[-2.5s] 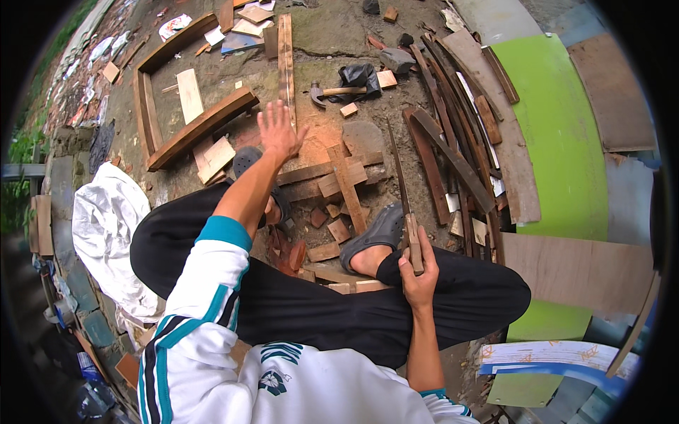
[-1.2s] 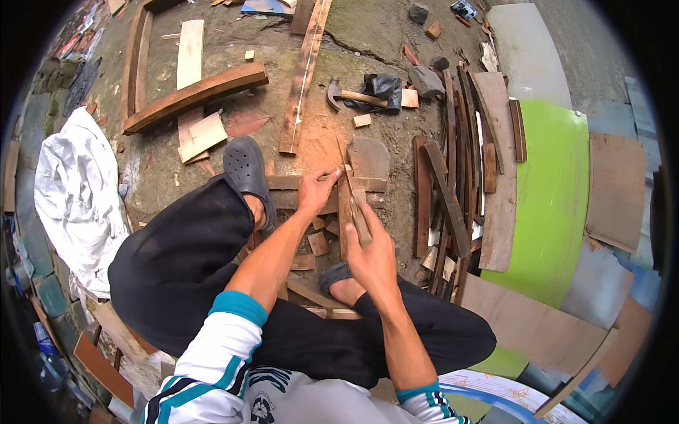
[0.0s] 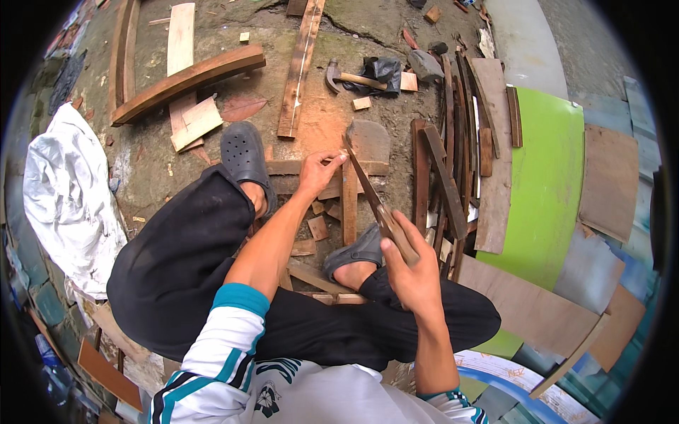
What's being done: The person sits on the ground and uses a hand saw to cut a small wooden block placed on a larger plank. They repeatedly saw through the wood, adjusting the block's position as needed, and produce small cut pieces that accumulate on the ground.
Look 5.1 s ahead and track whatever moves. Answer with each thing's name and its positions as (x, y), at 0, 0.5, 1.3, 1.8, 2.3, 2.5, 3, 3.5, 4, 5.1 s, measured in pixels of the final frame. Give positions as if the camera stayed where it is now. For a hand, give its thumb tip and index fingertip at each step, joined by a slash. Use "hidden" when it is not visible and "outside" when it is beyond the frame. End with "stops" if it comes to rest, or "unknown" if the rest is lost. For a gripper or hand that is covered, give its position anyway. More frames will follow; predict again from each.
hand saw with wooden handle: (379, 209) (376, 208) (362, 189) (361, 162) (358, 154) (373, 264) (375, 247) (378, 240) (373, 239) (367, 242)
right hand: (386, 241)/(393, 214) (375, 230)/(386, 203) (360, 218)/(370, 194) (358, 190)/(367, 171) (356, 179)/(366, 158) (373, 308)/(388, 278) (375, 295)/(389, 260) (381, 290)/(392, 254) (377, 286)/(388, 252) (369, 288)/(381, 254)

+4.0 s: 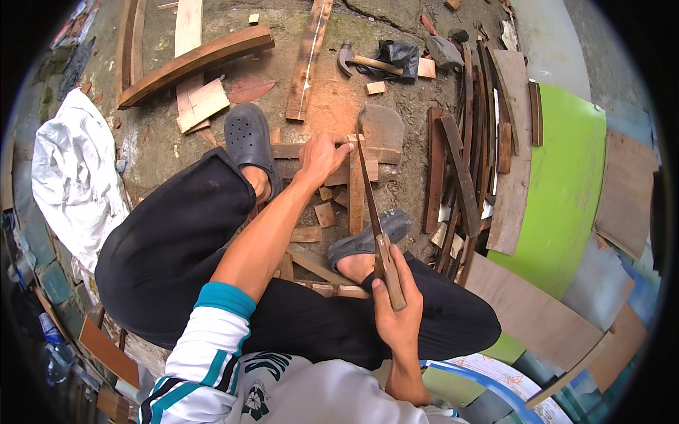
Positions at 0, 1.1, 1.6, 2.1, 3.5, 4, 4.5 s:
hand saw with wooden handle: (377, 228) (371, 230) (380, 243) (369, 242) (367, 134) (368, 127) (367, 128)
left hand: (351, 144)/(346, 140) (348, 140)/(340, 136) (350, 139)/(339, 135) (344, 135)/(335, 130) (348, 135)/(331, 131) (351, 134)/(339, 131) (351, 141)/(341, 137)
right hand: (377, 279)/(392, 243) (370, 280)/(385, 245) (378, 288)/(391, 251) (364, 294)/(378, 258) (355, 175)/(370, 143) (358, 165)/(372, 137) (362, 166)/(375, 139)

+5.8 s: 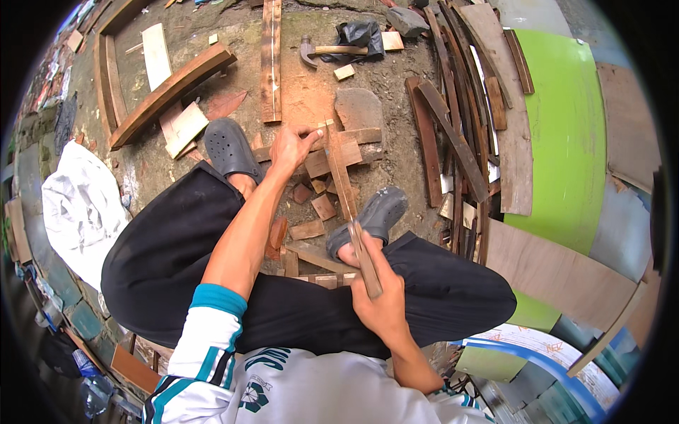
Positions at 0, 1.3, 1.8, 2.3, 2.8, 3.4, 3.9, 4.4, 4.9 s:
hand saw with wooden handle: (351, 218) (329, 136) (327, 142) (328, 142) (330, 145) (357, 216) (360, 226) (361, 232) (359, 231)
right hand: (359, 268)/(363, 222) (338, 171)/(342, 141) (340, 178)/(343, 142) (338, 178)/(343, 143) (343, 182)/(345, 148) (372, 265)/(372, 227) (377, 278)/(376, 241) (374, 277)/(376, 241) (375, 282)/(373, 248)

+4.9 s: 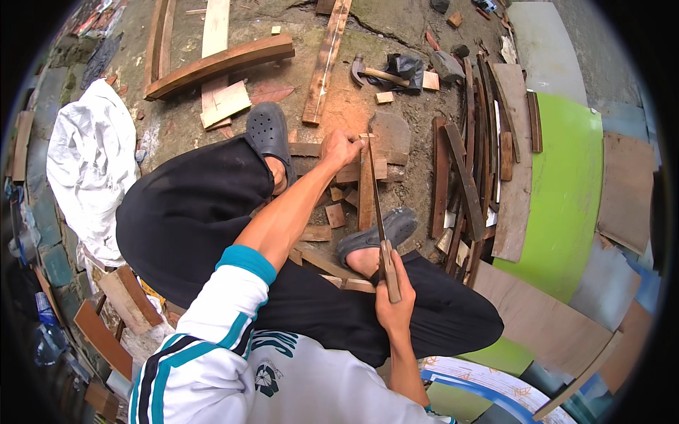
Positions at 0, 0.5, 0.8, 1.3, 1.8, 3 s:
hand saw with wooden handle: (382, 235) (386, 233) (383, 129) (380, 128) (380, 128) (379, 223)
left hand: (367, 143)/(357, 142) (362, 142)/(355, 143) (377, 148)/(369, 149) (375, 144)/(367, 142) (370, 145)/(363, 144) (361, 149)/(352, 149)
right hand: (387, 284)/(391, 253) (392, 278)/(397, 242) (386, 159)/(395, 141) (381, 159)/(387, 140) (381, 160)/(390, 138) (379, 275)/(387, 244)

